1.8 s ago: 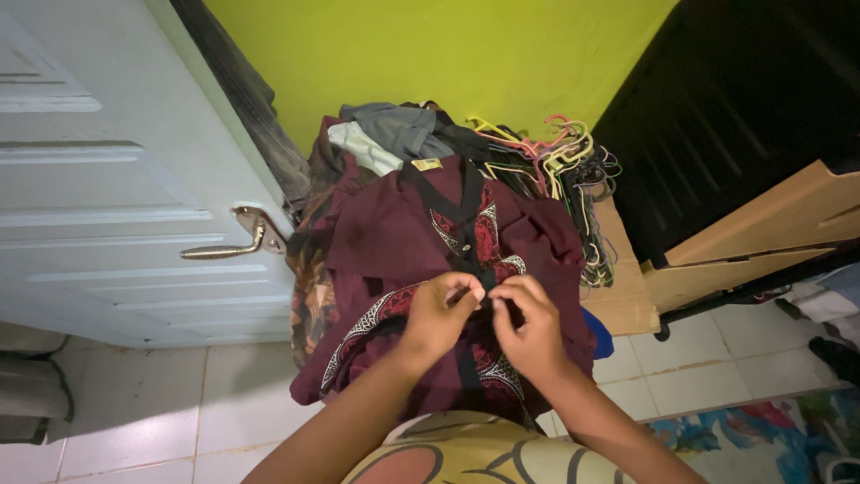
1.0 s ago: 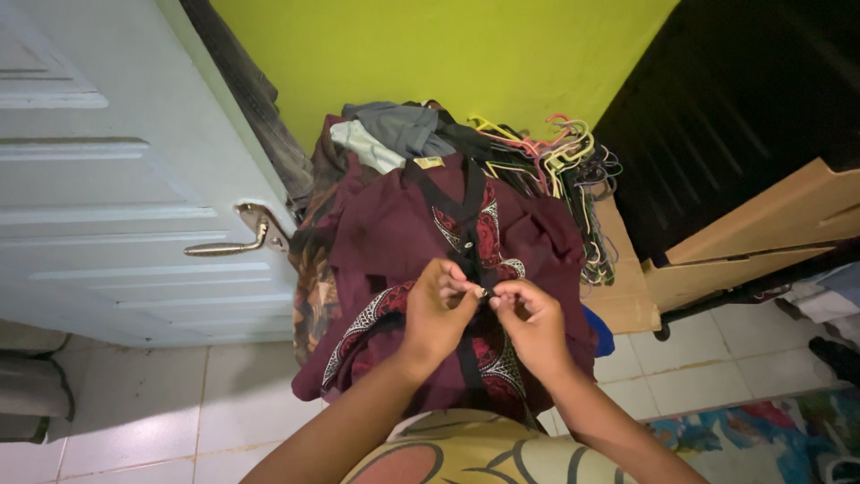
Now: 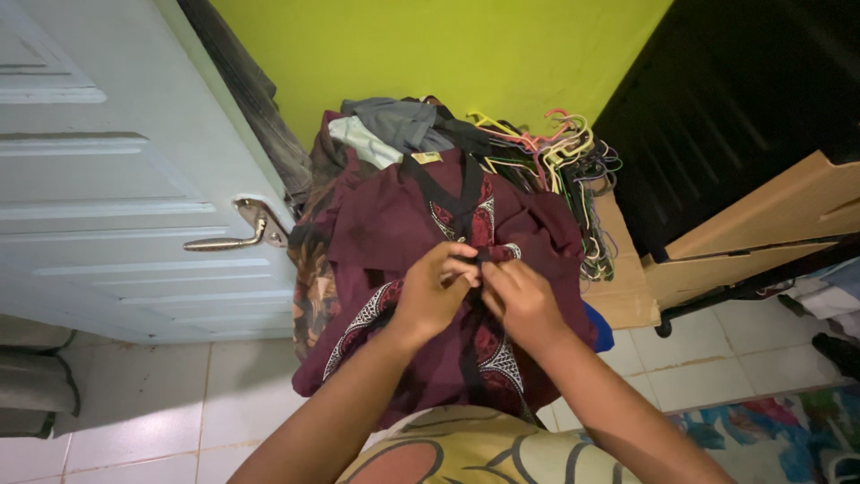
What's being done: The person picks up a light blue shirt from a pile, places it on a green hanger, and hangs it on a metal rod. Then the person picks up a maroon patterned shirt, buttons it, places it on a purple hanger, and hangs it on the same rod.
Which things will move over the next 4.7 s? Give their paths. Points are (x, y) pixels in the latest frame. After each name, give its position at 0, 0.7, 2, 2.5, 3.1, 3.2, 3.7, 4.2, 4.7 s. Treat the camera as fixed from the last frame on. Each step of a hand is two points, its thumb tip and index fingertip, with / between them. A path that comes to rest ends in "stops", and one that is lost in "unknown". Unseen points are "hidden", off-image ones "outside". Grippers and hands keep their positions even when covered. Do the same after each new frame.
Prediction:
maroon patterned shirt: (450, 273) (460, 283) (440, 298) (449, 268) (443, 270) (444, 270) (440, 266) (436, 258) (445, 254)
left hand: (471, 277)/(473, 254) (452, 293)/(447, 289) (417, 193)/(407, 192) (477, 270)/(475, 266) (470, 281)/(471, 273) (468, 281)/(469, 272) (472, 295)/(468, 286) (474, 295)/(471, 282) (474, 286)/(470, 276)
right hand: (485, 286)/(484, 264) (498, 272)/(494, 261) (519, 248)/(519, 247) (494, 272)/(496, 270) (485, 279)/(492, 282) (483, 281)/(490, 282) (486, 292)/(488, 291) (480, 289)/(488, 286) (486, 286)/(488, 284)

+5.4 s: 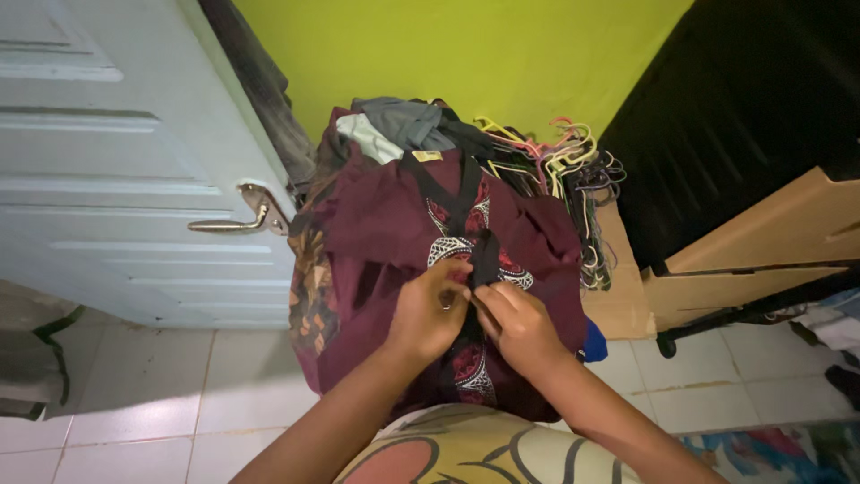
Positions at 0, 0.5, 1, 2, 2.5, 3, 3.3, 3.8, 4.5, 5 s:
maroon patterned shirt: (450, 272) (461, 283) (459, 284) (455, 284) (450, 278) (454, 275) (456, 275) (462, 274) (467, 272) (469, 268)
left hand: (466, 292)/(467, 267) (458, 307)/(454, 295) (418, 344)/(419, 306) (414, 376)/(414, 343) (467, 365)/(462, 360) (470, 346)/(473, 344) (488, 348)/(485, 348) (490, 338)/(480, 333) (485, 343)/(485, 328) (487, 339)/(480, 325)
right hand: (478, 308)/(479, 290) (495, 289)/(490, 277) (509, 278)/(509, 263) (543, 307)/(537, 314) (524, 344)/(523, 345) (511, 347)/(515, 341) (499, 348)/(511, 339) (497, 359)/(506, 343) (501, 345)/(504, 344) (497, 351)/(498, 340)

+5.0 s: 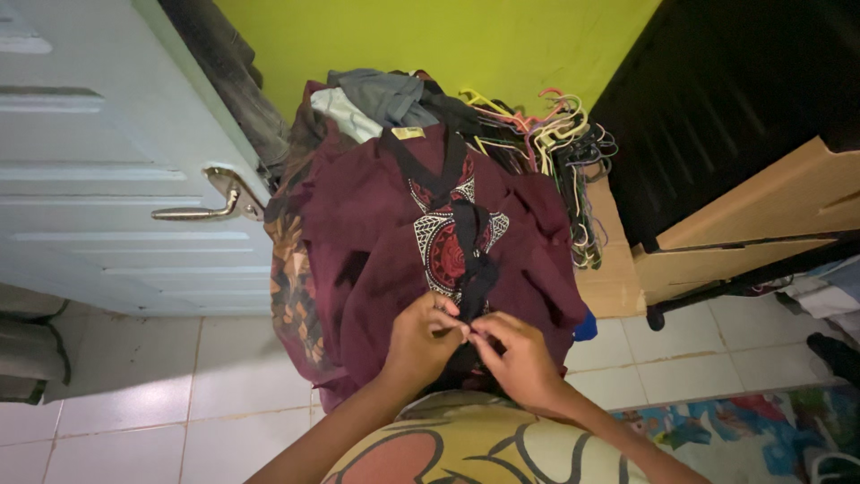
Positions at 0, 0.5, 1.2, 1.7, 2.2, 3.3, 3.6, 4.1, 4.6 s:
maroon patterned shirt: (443, 258) (440, 262) (450, 294) (447, 307) (434, 310) (394, 317) (403, 330) (425, 312) (547, 240)
left hand: (465, 328)/(457, 314) (451, 326)/(454, 309) (371, 255)/(353, 231) (333, 245)/(328, 232) (300, 286)/(300, 275) (246, 339)/(252, 333) (222, 382)/(232, 388) (235, 239)/(243, 238) (417, 116)/(421, 116)
right hand: (475, 339)/(476, 327) (475, 336)/(467, 317) (533, 238)/(531, 238) (514, 240)/(513, 238) (465, 202)/(459, 184) (541, 238)/(536, 237) (563, 256)/(560, 256) (662, 236)/(662, 240) (772, 179)/(765, 177)

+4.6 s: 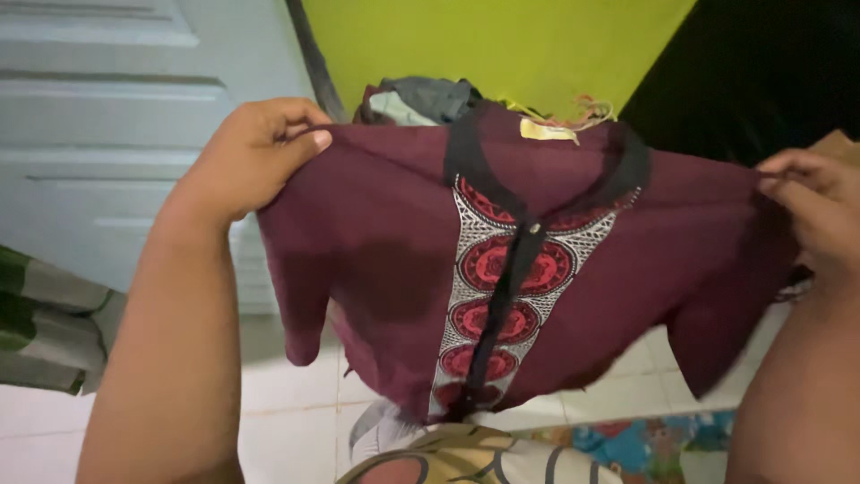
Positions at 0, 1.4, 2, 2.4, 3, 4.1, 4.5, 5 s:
maroon patterned shirt: (497, 262) (506, 241) (501, 241) (503, 238) (501, 235) (484, 211) stops
left hand: (328, 141)/(336, 139) (517, 238)/(509, 243) (381, 285)/(376, 283) (358, 280)/(359, 280) (380, 348)/(357, 333) (503, 281)/(502, 274) (518, 283)/(514, 280) (513, 282)/(509, 279)
right hand: (767, 184)/(758, 182) (631, 240)/(616, 249) (630, 260)/(631, 274) (659, 247)/(650, 264) (649, 300)/(663, 287) (530, 280)/(530, 274) (526, 279)/(531, 280) (528, 285)/(534, 287)

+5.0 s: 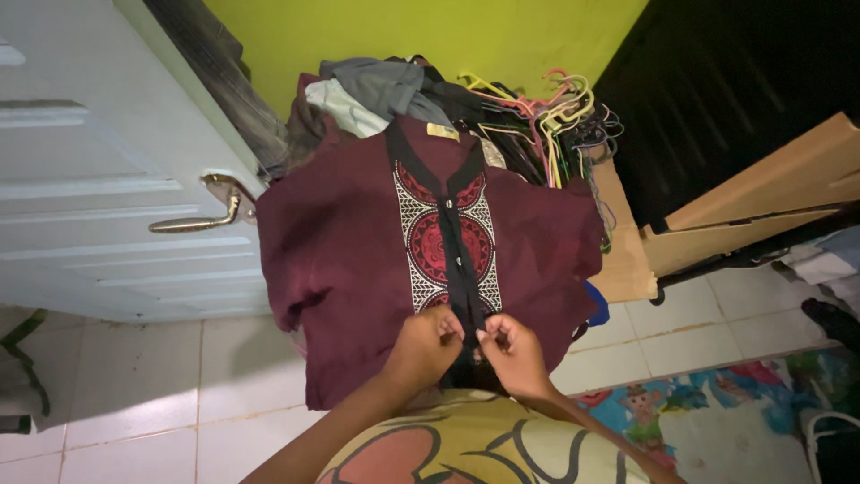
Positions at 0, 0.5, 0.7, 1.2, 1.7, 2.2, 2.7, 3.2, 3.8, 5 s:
maroon patterned shirt: (441, 262) (457, 262) (462, 264) (468, 275) (456, 281) (436, 298) stops
purple hanger: hidden hidden hidden hidden hidden (554, 184) (538, 179) (564, 116) (658, 147) (456, 185)
left hand: (462, 336)/(458, 332) (468, 337)/(468, 336) (465, 338)/(468, 327) (473, 344)/(480, 329) (469, 322)/(475, 308) (468, 344)/(480, 299) (454, 343)/(465, 299) (454, 339)/(465, 294) (453, 333)/(463, 290) (406, 258)/(373, 206)
right hand: (478, 334)/(483, 337) (481, 342)/(483, 335) (477, 346)/(478, 334) (475, 356)/(474, 340) (470, 368)/(466, 358) (548, 269)/(549, 266) (545, 210)/(548, 215) (600, 173)/(604, 166) (712, 194)/(708, 191) (519, 168)/(515, 162)

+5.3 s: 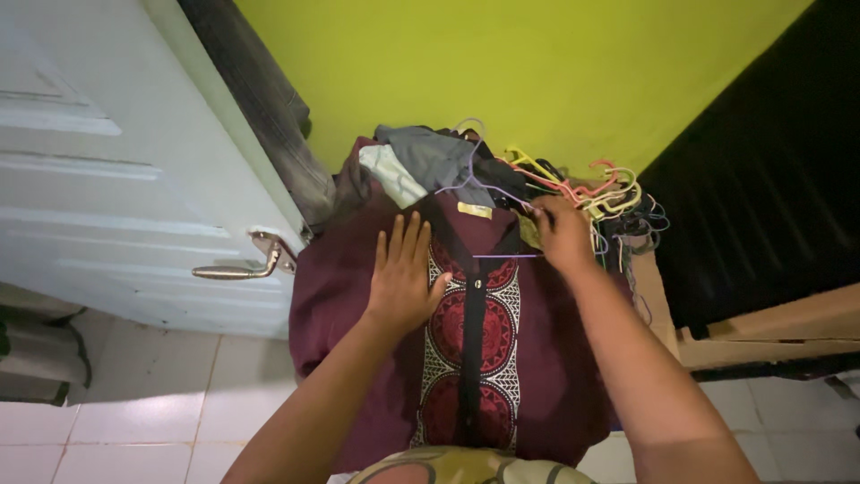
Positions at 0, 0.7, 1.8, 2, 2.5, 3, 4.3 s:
maroon patterned shirt: (457, 329) (472, 338) (464, 340) (466, 339) (472, 337) (477, 336) (457, 343)
purple hanger: (473, 222) (473, 248) (472, 254) (472, 253) (488, 254) (488, 254) (467, 259)
left hand: (447, 276)/(422, 222) (447, 262)/(428, 216) (475, 274)/(472, 271) (492, 295)/(489, 286) (483, 294)/(481, 299) (496, 308)/(489, 296) (489, 264)/(497, 231)
right hand: (540, 210)/(537, 203) (499, 236)/(493, 230) (536, 256)/(543, 257) (533, 257)/(541, 259) (518, 284)/(523, 281) (496, 302)/(504, 292) (523, 330)/(528, 307)

